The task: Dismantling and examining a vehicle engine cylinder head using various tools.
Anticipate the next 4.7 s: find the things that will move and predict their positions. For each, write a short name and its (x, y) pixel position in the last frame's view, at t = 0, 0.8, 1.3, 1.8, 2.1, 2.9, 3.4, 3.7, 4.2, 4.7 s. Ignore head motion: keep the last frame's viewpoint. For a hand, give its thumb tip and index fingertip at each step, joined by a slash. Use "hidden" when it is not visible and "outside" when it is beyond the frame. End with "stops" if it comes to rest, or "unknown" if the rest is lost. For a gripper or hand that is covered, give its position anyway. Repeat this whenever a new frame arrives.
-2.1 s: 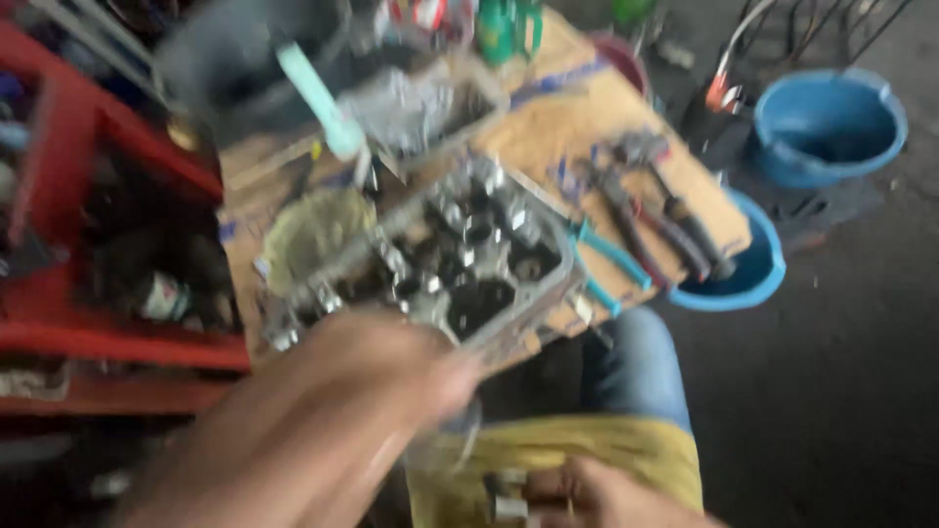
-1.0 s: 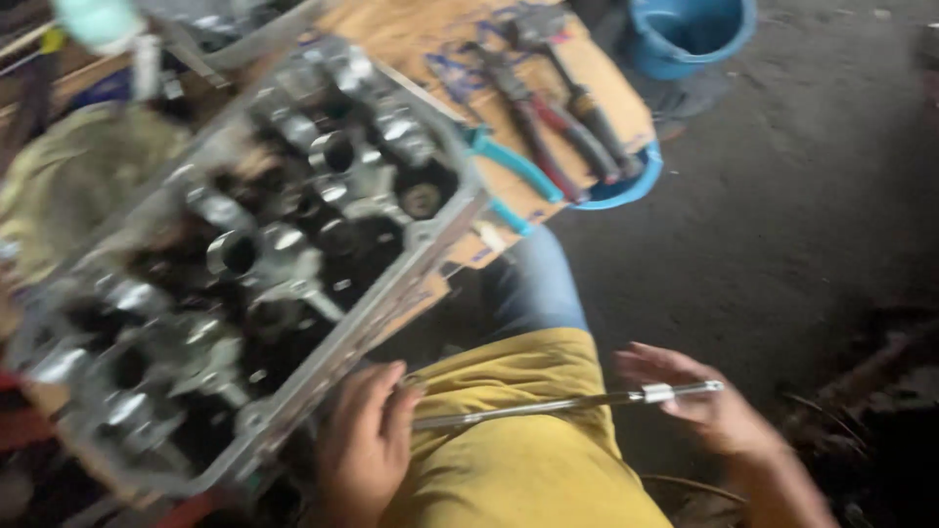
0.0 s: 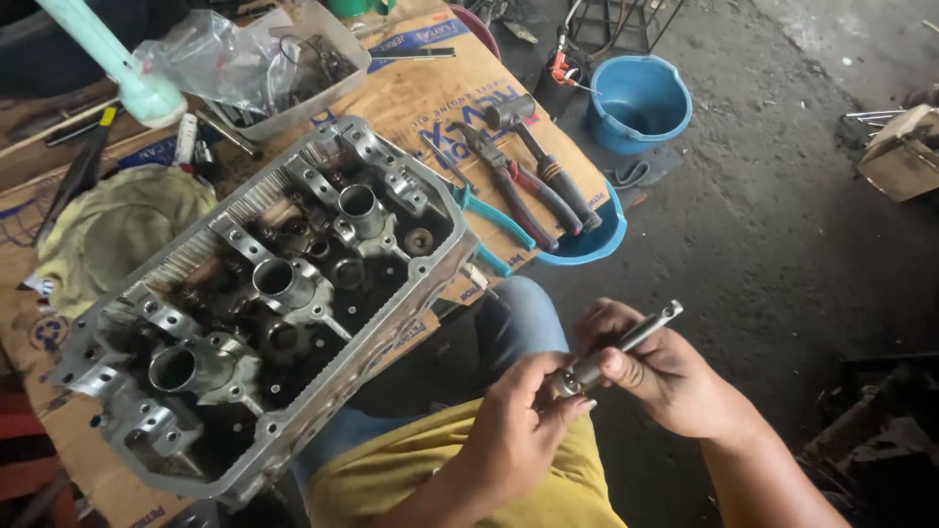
aluminium engine cylinder head: (271, 308) (271, 308) (271, 308) (271, 308) (277, 318) (274, 329) (256, 330) (257, 322) (234, 311) (203, 286)
C-shaped metal valve spring compressor: (605, 356) (589, 346) (687, 358) (690, 334) (673, 318) (627, 293) (596, 321) (598, 317) (587, 319) (573, 319)
left hand: (584, 410)/(573, 367) (558, 388)/(548, 335) (415, 480)/(401, 445) (277, 479)/(218, 462) (306, 463)/(212, 442) (275, 462)/(203, 498) (238, 495)/(195, 490) (252, 490)/(140, 469) (194, 508)/outside (96, 509)/outside
right hand: (605, 357)/(585, 351) (566, 355)/(558, 356) (696, 345)/(670, 336) (716, 324)/(700, 317) (700, 305)/(676, 300) (625, 300)/(614, 283) (591, 333)/(580, 326) (593, 329)/(581, 327) (583, 332)/(571, 332) (566, 328)/(559, 326)

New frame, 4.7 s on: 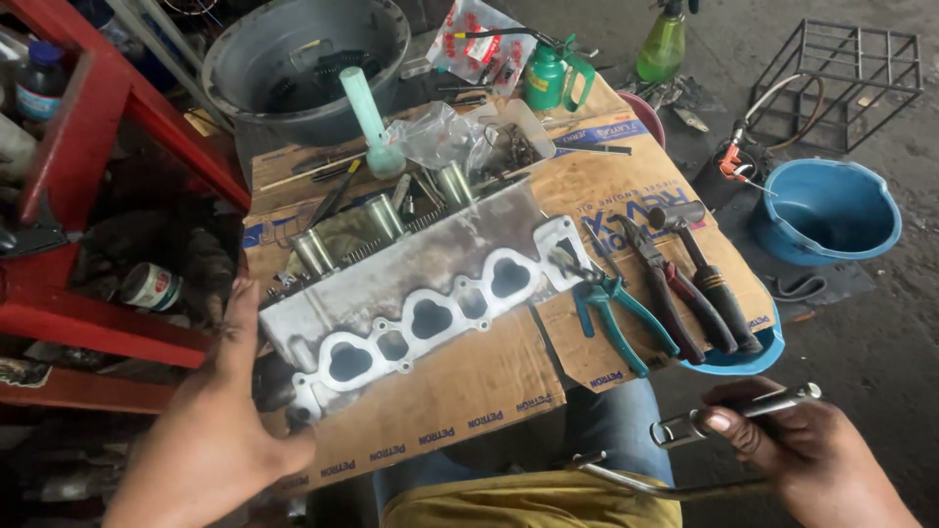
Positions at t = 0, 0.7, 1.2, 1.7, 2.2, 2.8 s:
aluminium engine cylinder head: (423, 301) (416, 292) (411, 289) (399, 269) (393, 267) (388, 264)
left hand: (297, 447)/(232, 282) (288, 442)/(242, 282) (287, 436)/(243, 286) (274, 422)/(252, 275) (269, 421)/(240, 282) (267, 417)/(248, 277)

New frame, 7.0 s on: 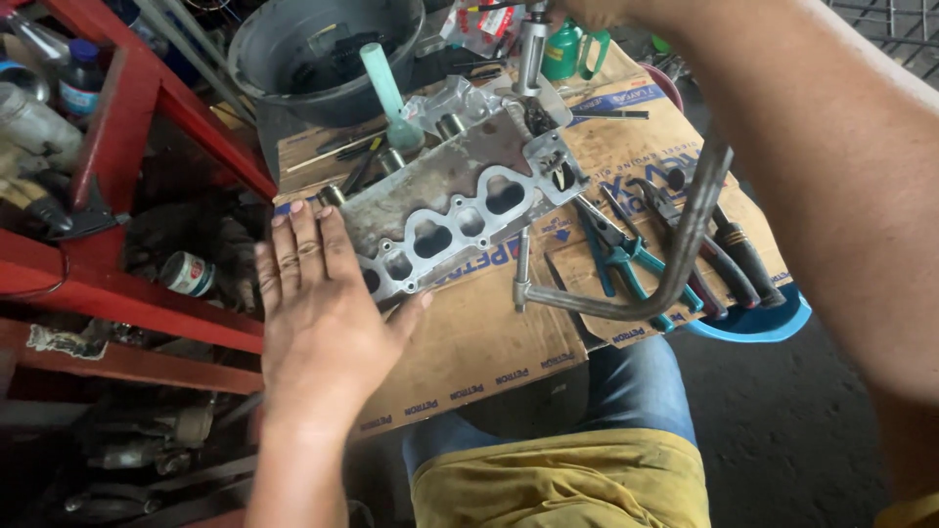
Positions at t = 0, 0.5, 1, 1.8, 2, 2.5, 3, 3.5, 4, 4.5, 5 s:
aluminium engine cylinder head: (433, 205) (410, 228) (402, 233) (409, 206) (414, 208) (403, 212) (386, 206) (396, 242) (407, 242) (399, 229) (427, 270)
C-shaped metal valve spring compressor: hidden hidden (512, 14) outside (605, 1) (596, 45) (654, 92) (746, 59) (793, 37) (781, 91) (778, 130)
left hand: (423, 295)/(314, 213) (512, 247)/(447, 141) (503, 237)/(440, 143) (502, 244)/(445, 123) (500, 242)/(431, 124) (493, 244)/(434, 131) (475, 228)/(438, 148) (478, 270)/(398, 228) (412, 264)/(378, 316) (340, 195)/(380, 234) (386, 257)/(401, 269)

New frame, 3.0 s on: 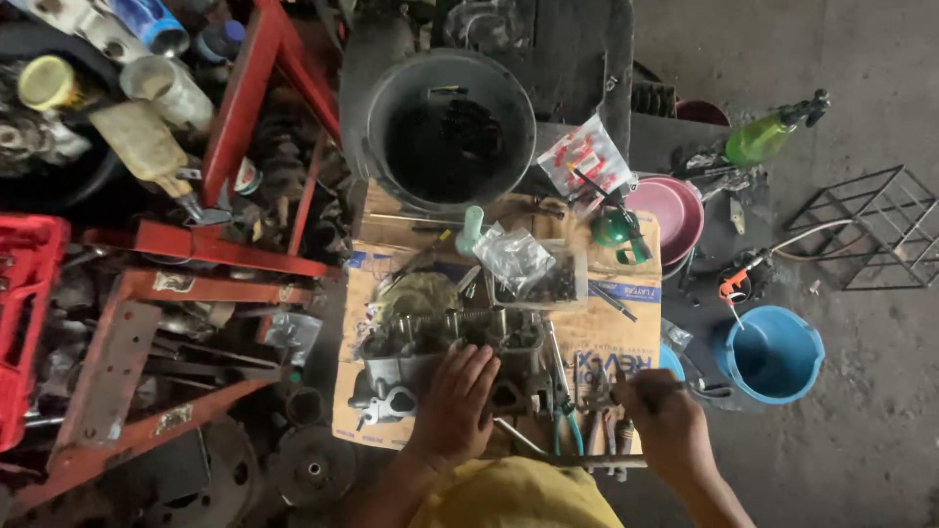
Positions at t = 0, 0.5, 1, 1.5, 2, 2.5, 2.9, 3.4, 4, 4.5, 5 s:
aluminium engine cylinder head: (448, 374) (440, 370) (446, 367) (446, 369) (449, 386) (455, 408) (461, 404) (463, 385) (462, 370) stops
C-shaped metal valve spring compressor: (634, 390) (687, 412) (718, 415) (699, 421) (688, 428) (700, 446) (733, 486) (801, 475) (793, 429) (670, 429) (595, 412)
left hand: (491, 408)/(496, 359) (480, 410)/(446, 368) (444, 402)/(408, 407) (423, 350)/(433, 362) (429, 374)/(434, 380) (420, 398)/(426, 394) (454, 402)/(410, 383) (475, 376)/(392, 357) (454, 390)/(425, 363) (459, 387)/(413, 365) (457, 379)/(412, 362)
right hand: (625, 395)/(627, 402) (673, 419)/(672, 413) (722, 417)/(722, 411) (709, 424)/(713, 420) (692, 435)/(692, 424) (706, 453)/(699, 450) (734, 453)/(719, 455) (809, 468)/(794, 478) (811, 430)/(791, 417) (672, 430)/(670, 415) (590, 411)/(593, 403)

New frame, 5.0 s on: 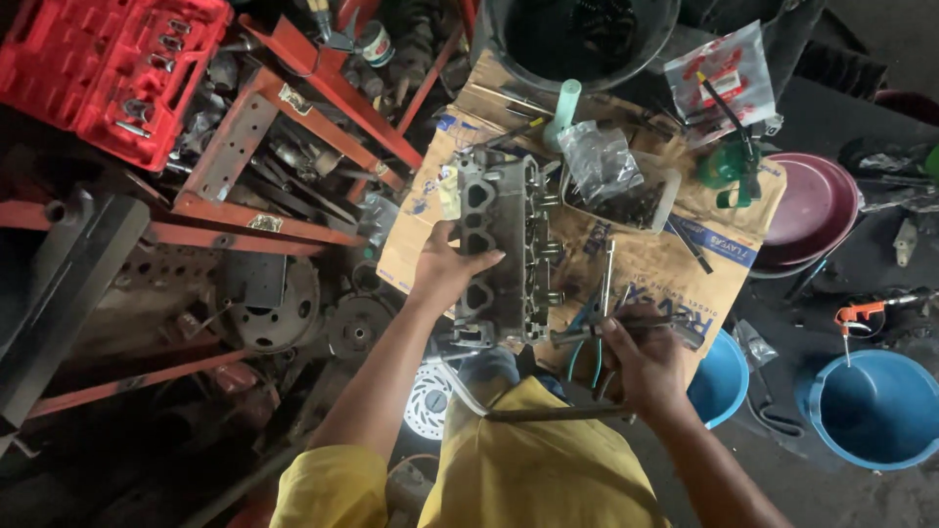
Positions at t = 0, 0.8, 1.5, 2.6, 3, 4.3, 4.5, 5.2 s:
aluminium engine cylinder head: (496, 252) (502, 248) (496, 241) (504, 247) (507, 234) (508, 246) stops
C-shaped metal valve spring compressor: (616, 329) (597, 310) (579, 321) (590, 304) (596, 300) (607, 301) (604, 304) (616, 304)
left hand: (494, 252)/(460, 230) (505, 257)/(464, 234) (503, 257)/(461, 230) (489, 253)/(485, 266) (489, 250)/(481, 285) (496, 250)/(479, 304) (500, 253)/(477, 306) (495, 255)/(473, 294)
right hand: (611, 324)/(618, 321) (586, 305)/(594, 308) (567, 313)/(567, 313) (584, 297)/(583, 294) (606, 291)/(596, 298) (594, 295)/(591, 304) (594, 296)/(590, 302) (616, 300)/(616, 296)

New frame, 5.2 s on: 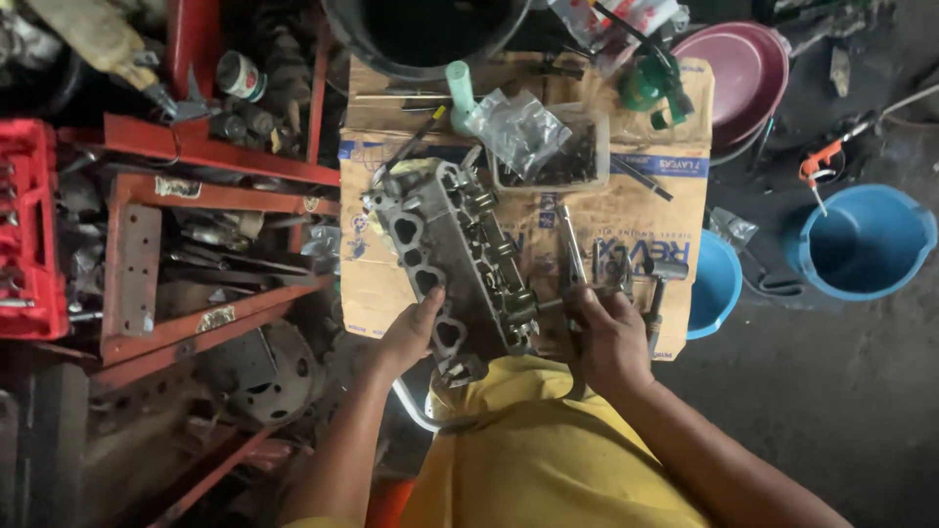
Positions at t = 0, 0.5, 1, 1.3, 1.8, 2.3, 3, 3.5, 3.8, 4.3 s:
C-shaped metal valve spring compressor: (584, 298) (588, 306) (583, 300) (585, 301) (580, 300) (577, 298) (571, 302) stops
left hand: (441, 288)/(438, 326) (444, 286)/(426, 311) (443, 283)/(432, 317) (445, 284)/(433, 313) (439, 282)/(436, 321) (441, 283)/(433, 314) (441, 283)/(434, 338) (442, 287)/(428, 340) (441, 285)/(428, 338) (443, 284)/(443, 329)
right hand: (583, 294)/(582, 287) (584, 288)/(578, 287) (585, 292)/(588, 303) (585, 290)/(580, 281) (590, 292)/(585, 284) (576, 299)/(575, 281) (592, 303)/(588, 294) (603, 304)/(582, 290) (598, 302)/(590, 297) (587, 298)/(590, 304)

